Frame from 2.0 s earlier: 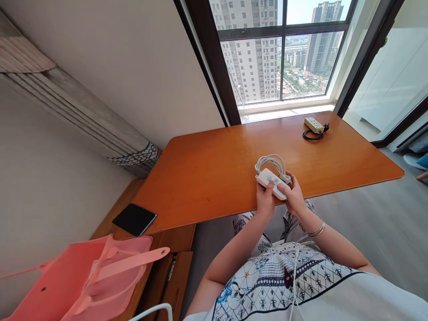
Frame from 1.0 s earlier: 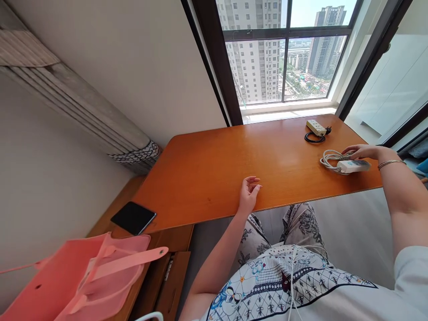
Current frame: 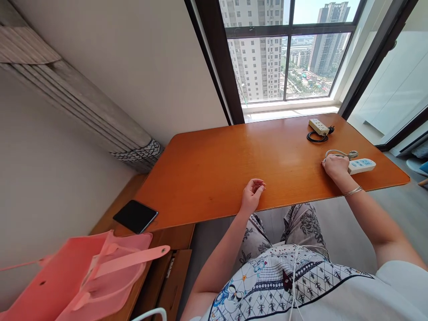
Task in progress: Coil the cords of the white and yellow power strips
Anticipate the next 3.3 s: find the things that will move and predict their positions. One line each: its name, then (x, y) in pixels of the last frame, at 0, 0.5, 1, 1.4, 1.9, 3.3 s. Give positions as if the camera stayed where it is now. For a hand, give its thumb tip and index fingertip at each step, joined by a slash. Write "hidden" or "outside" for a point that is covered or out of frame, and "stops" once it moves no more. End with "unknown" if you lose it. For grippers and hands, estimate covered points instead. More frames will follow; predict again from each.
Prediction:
white power strip with white cord: (360, 166) (364, 165) (366, 163) (370, 163) (369, 165) (354, 167)
right hand: (322, 160)/(326, 160) (325, 157)/(330, 159) (334, 161)/(322, 152) (333, 163)/(324, 158) (330, 158)/(324, 152) (278, 169)/(276, 168)

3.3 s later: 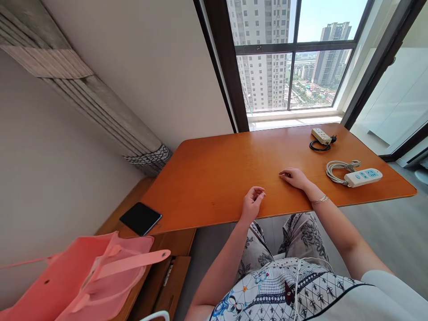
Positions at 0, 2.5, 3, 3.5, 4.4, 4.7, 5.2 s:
white power strip with white cord: (362, 177) (362, 177) (362, 177) (362, 177) (372, 175) (353, 177) (303, 183)
left hand: (264, 192)/(263, 191) (257, 177)/(259, 176) (258, 178)/(259, 176) (258, 178)/(260, 177) (261, 181)/(263, 180) (261, 181)/(264, 180) (271, 185)/(271, 180)

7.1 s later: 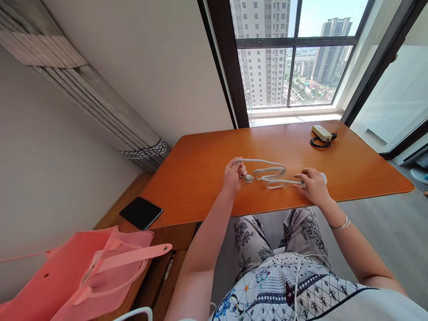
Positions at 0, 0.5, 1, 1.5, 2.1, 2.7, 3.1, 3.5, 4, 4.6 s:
white power strip with white cord: (322, 179) (414, 185) (363, 167) (357, 153) (385, 158) (365, 161) stops
yellow power strip with black cord: (322, 134) (322, 134) (322, 134) (322, 134) (322, 134) (322, 134) (322, 134) (322, 136) (302, 147) (291, 153)
right hand: (295, 183)/(295, 176) (375, 166)/(381, 163) (360, 166)/(357, 163) (345, 157)/(344, 154) (350, 162)/(348, 160) (332, 153)/(333, 150) (312, 152)/(315, 145) (314, 152)/(315, 151) (291, 156)/(289, 153) (276, 172)/(271, 166)

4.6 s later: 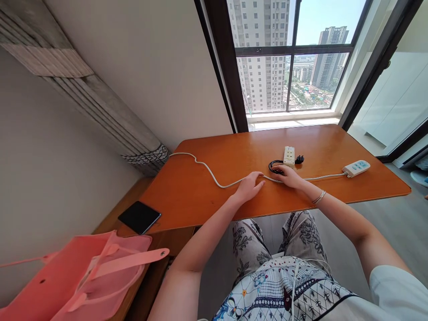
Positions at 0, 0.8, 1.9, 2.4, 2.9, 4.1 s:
yellow power strip with black cord: (289, 157) (278, 170) (341, 161) (361, 165) (364, 172) (374, 173)
left hand: (264, 181)/(264, 175) (263, 172)/(261, 159) (195, 158)/(186, 157) (172, 156)/(179, 161) (180, 169)/(170, 167) (238, 183)/(235, 187)
right hand: (274, 176)/(270, 170) (287, 171)/(274, 160) (343, 165)/(344, 153) (365, 168)/(366, 156) (366, 176)/(364, 165) (264, 182)/(259, 168)

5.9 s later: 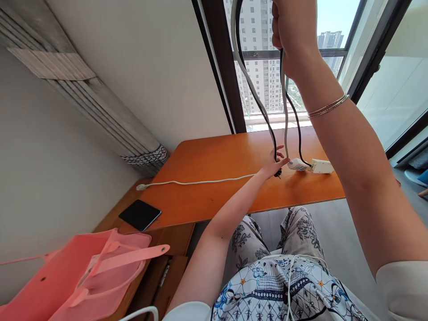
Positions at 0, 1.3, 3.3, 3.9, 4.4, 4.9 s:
white power strip with white cord: (298, 165) (264, 178) (276, 170) (278, 185) (279, 185) (275, 186)
yellow power strip with black cord: (322, 167) (272, 164) (281, 160) (284, 159) (277, 166) (273, 166)
left hand: (291, 160)/(284, 147) (261, 154)/(256, 162) unknown
right hand: outside (332, 109)/(333, 85) (269, 138)/(264, 134) (267, 144)/(258, 139) (278, 158)/(272, 157) (272, 159)/(265, 152)

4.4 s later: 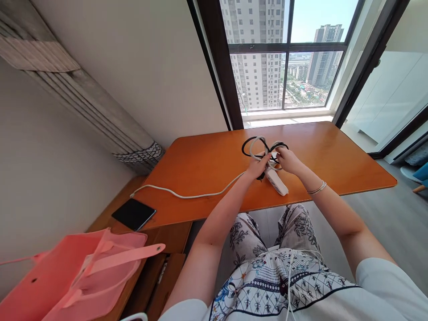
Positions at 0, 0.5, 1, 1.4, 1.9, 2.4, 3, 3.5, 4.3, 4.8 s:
white power strip with white cord: (276, 182) (272, 183) (269, 193) (267, 196) (264, 204) (268, 199) (273, 194) (269, 199) (265, 198) (265, 203)
yellow power strip with black cord: (275, 163) (270, 162) (276, 166) (273, 168) (276, 174) (274, 171) (276, 168) (277, 171) (280, 166) (279, 167)
left hand: (271, 151)/(267, 160) (254, 142)/(264, 162) (264, 152)/(265, 166) (256, 152)/(261, 172) (267, 166)/(264, 177) (268, 172)/(268, 172) (268, 167)/(266, 157) (272, 168)/(273, 166) (272, 168)/(272, 167) (272, 171)/(269, 173)
right hand: (276, 155)/(270, 153) (270, 156)/(262, 149) (266, 150)/(254, 151) (267, 166)/(258, 160) (274, 159)/(265, 160) (278, 161)/(271, 160) (274, 163)/(273, 153) (278, 170)/(270, 160) (279, 175)/(275, 171) (282, 178)/(274, 172)

